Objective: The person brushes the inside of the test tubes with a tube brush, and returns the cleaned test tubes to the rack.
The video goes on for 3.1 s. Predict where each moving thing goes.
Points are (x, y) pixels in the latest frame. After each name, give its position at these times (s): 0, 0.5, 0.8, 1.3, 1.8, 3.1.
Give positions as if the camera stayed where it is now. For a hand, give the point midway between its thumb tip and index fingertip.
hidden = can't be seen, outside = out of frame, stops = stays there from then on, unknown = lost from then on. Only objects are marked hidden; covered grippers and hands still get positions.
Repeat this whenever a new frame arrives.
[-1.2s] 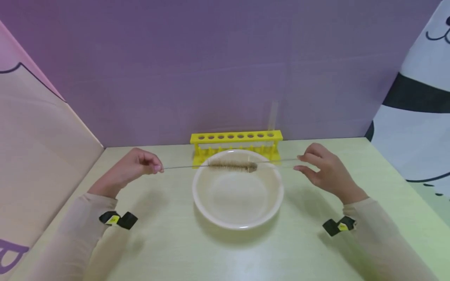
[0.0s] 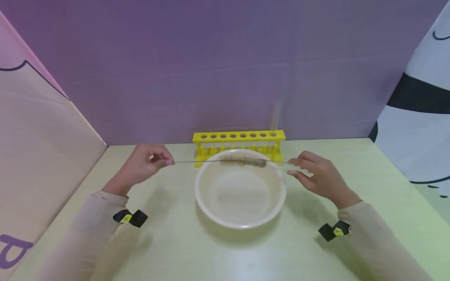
wire tube brush with tan bristles: (224, 161) (225, 161) (227, 160) (232, 160) (236, 164) (255, 171)
clear glass test tube: (276, 165) (272, 168) (272, 168) (274, 171) (273, 174) (278, 179)
left hand: (174, 163) (176, 160) (178, 155) (183, 152) (187, 152) (203, 151)
right hand: (289, 170) (283, 174) (283, 175) (284, 177) (283, 180) (282, 182)

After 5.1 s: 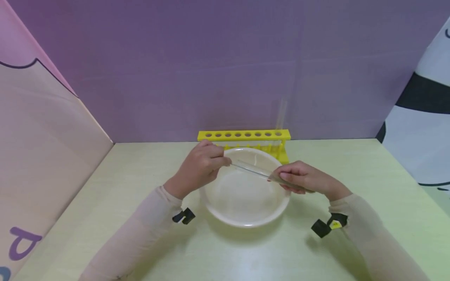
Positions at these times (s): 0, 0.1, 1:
clear glass test tube: (276, 176) (274, 175) (270, 169)

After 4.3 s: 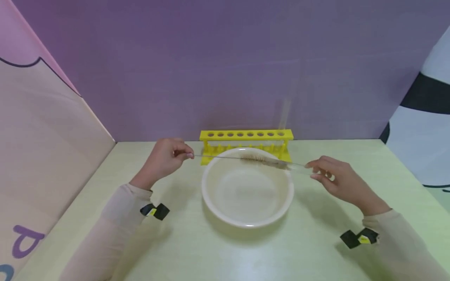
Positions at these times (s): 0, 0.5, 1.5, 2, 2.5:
wire tube brush with tan bristles: (243, 158) (242, 159) (238, 162) (224, 154) (226, 162)
clear glass test tube: (299, 167) (301, 169) (306, 175) (315, 172) (310, 165)
left hand: (194, 156) (193, 156) (190, 155) (175, 152) (180, 158)
right hand: (308, 171) (310, 173) (315, 178) (327, 179) (313, 175)

